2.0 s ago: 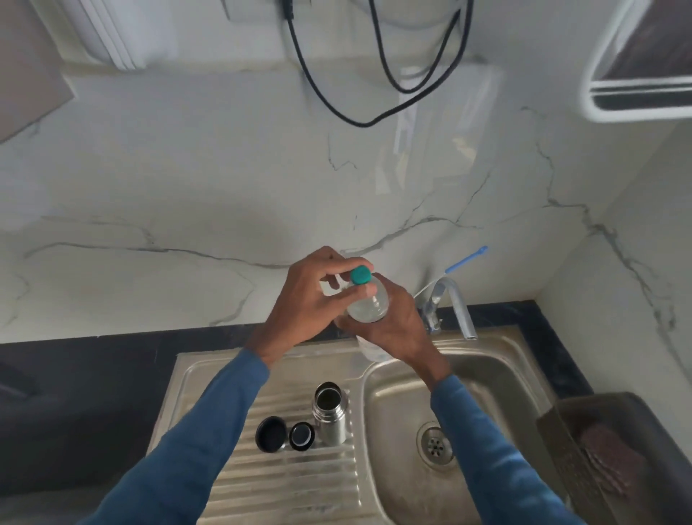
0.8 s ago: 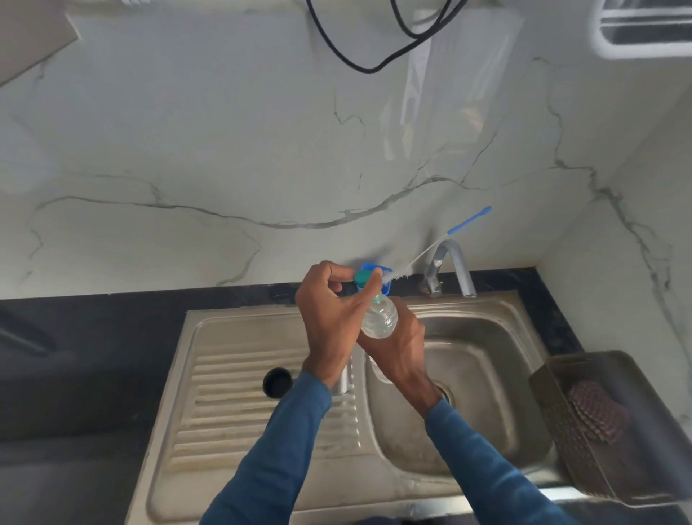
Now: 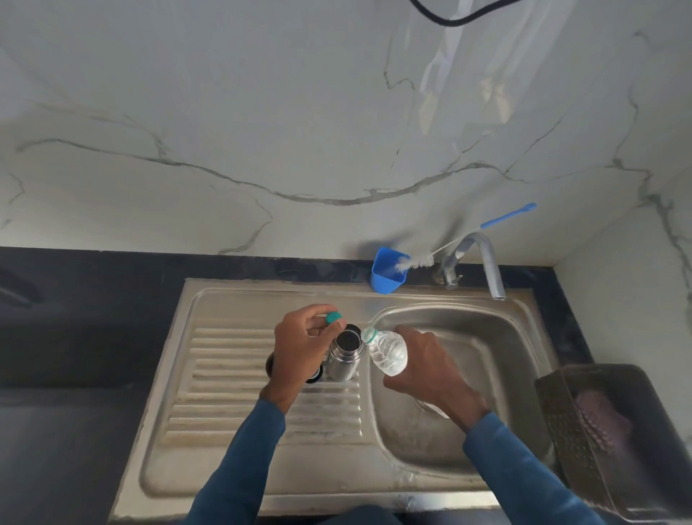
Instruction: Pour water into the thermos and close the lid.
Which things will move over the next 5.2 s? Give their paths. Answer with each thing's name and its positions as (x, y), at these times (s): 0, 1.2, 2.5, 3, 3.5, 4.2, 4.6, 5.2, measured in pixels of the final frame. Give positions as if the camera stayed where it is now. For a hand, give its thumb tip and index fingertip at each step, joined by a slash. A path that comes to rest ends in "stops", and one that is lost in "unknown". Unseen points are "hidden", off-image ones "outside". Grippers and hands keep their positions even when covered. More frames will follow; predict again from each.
clear plastic water bottle: (402, 366) (411, 366) (421, 363) (427, 361) (433, 360) (436, 358) stops
right hand: (386, 373)/(391, 347) (395, 381)/(397, 339) (402, 381)/(403, 332) (405, 381)/(406, 329) (411, 378)/(410, 327) (414, 379)/(414, 328) stops

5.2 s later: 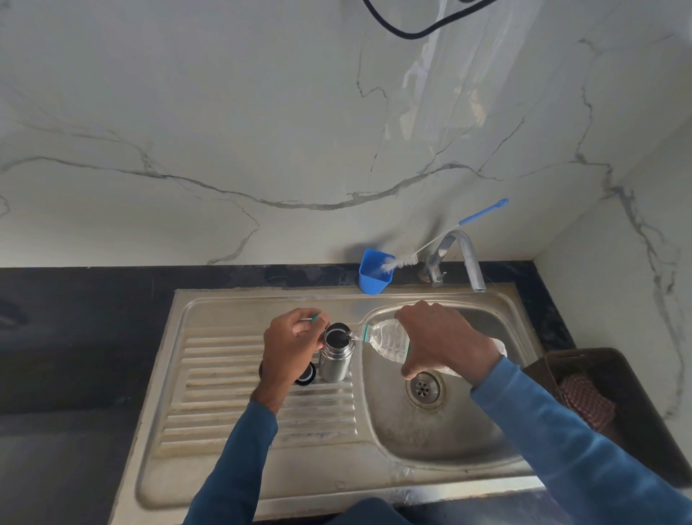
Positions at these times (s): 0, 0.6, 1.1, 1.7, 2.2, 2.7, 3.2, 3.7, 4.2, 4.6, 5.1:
clear plastic water bottle: (424, 345) (424, 343) (422, 339) (420, 331) (414, 319) (404, 292) (396, 282) (412, 311) (477, 362) (499, 363) (526, 391)
green bottle cap: (314, 318) (314, 317) (314, 317) (314, 318) (315, 319) (315, 318) (316, 320) (320, 309) (465, 326) (505, 324) (549, 346)
left hand: (324, 317)/(322, 316) (324, 317)/(322, 316) (324, 317)/(323, 316) (324, 317)/(321, 315) (324, 318)/(321, 316) (325, 318)/(321, 316) (329, 317)/(326, 317) (325, 311)/(323, 303) (445, 333)/(442, 320) (488, 327)/(471, 321) (499, 345)/(522, 326)
right hand: (401, 372)/(401, 321) (402, 374)/(400, 319) (399, 370)/(399, 318) (393, 370)/(394, 317) (391, 362)/(390, 312) (386, 332)/(373, 296) (354, 286)/(355, 291) (390, 347)/(382, 304) (437, 377)/(450, 328) (459, 367)/(471, 325) (489, 404)/(459, 358)

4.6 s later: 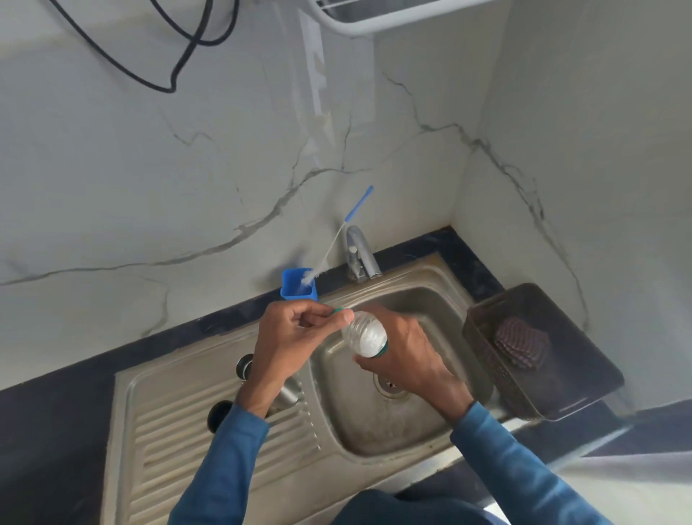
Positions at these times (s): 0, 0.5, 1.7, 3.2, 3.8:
clear plastic water bottle: (374, 343) (378, 363) (276, 314) (245, 290) (244, 294)
green bottle cap: (338, 312) (351, 323) (238, 293) (228, 267) (228, 270)
left hand: (350, 315)/(341, 314) (347, 331)/(363, 306) (260, 299)/(251, 274) (246, 386)/(244, 370) (249, 417)/(253, 401)
right hand: (357, 357)/(357, 315) (372, 385)/(337, 352) (263, 334)/(268, 289) (243, 303)/(260, 281) (296, 356)/(287, 352)

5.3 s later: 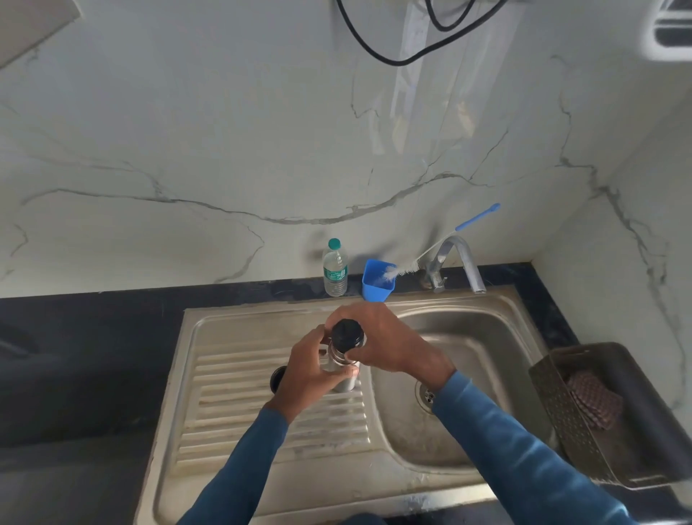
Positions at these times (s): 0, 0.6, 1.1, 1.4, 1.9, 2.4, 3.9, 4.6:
left hand: (357, 371)/(344, 334) (352, 368)/(345, 332) (353, 368)/(344, 334) (352, 365)/(344, 329) (353, 366)/(347, 332) (351, 365)/(341, 332) (346, 367)/(342, 336) (339, 381)/(325, 339)
right hand: (352, 351)/(332, 327) (337, 355)/(338, 325) (331, 364)/(339, 326) (330, 342)/(353, 328) (345, 352)/(347, 332) (336, 355)/(341, 328) (333, 361)/(347, 335) (332, 358)/(346, 328)

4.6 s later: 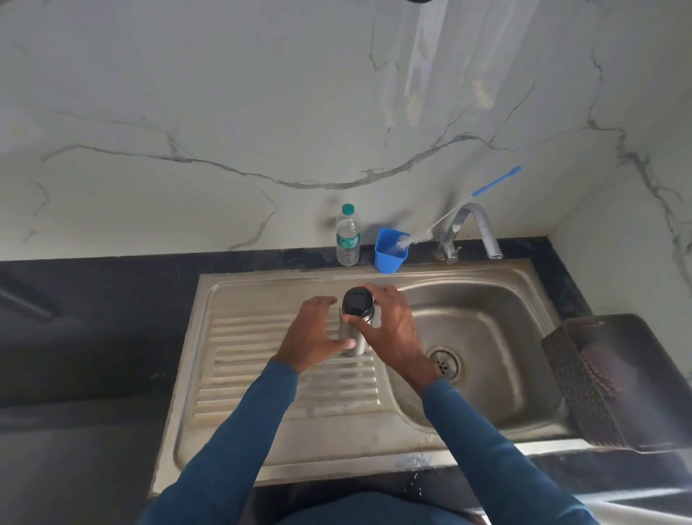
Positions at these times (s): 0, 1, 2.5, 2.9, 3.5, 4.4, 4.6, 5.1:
steel thermos cup lid with black lining: hidden (370, 236) (355, 303) (353, 299) (354, 306) (353, 302) (351, 304) (354, 300)
left hand: (352, 342)/(338, 302) (385, 269)/(354, 235) (371, 328)/(358, 297) (369, 331)/(356, 300) (373, 331)/(359, 300) (371, 331)/(361, 304) (372, 330)/(358, 295) (368, 329)/(360, 307)
right hand: (345, 317)/(360, 289) (364, 239)/(372, 231) (359, 318)/(346, 290) (344, 320)/(361, 288) (345, 286)/(376, 285) (345, 304)/(364, 288) (359, 312)/(350, 295) (356, 312)/(356, 281)

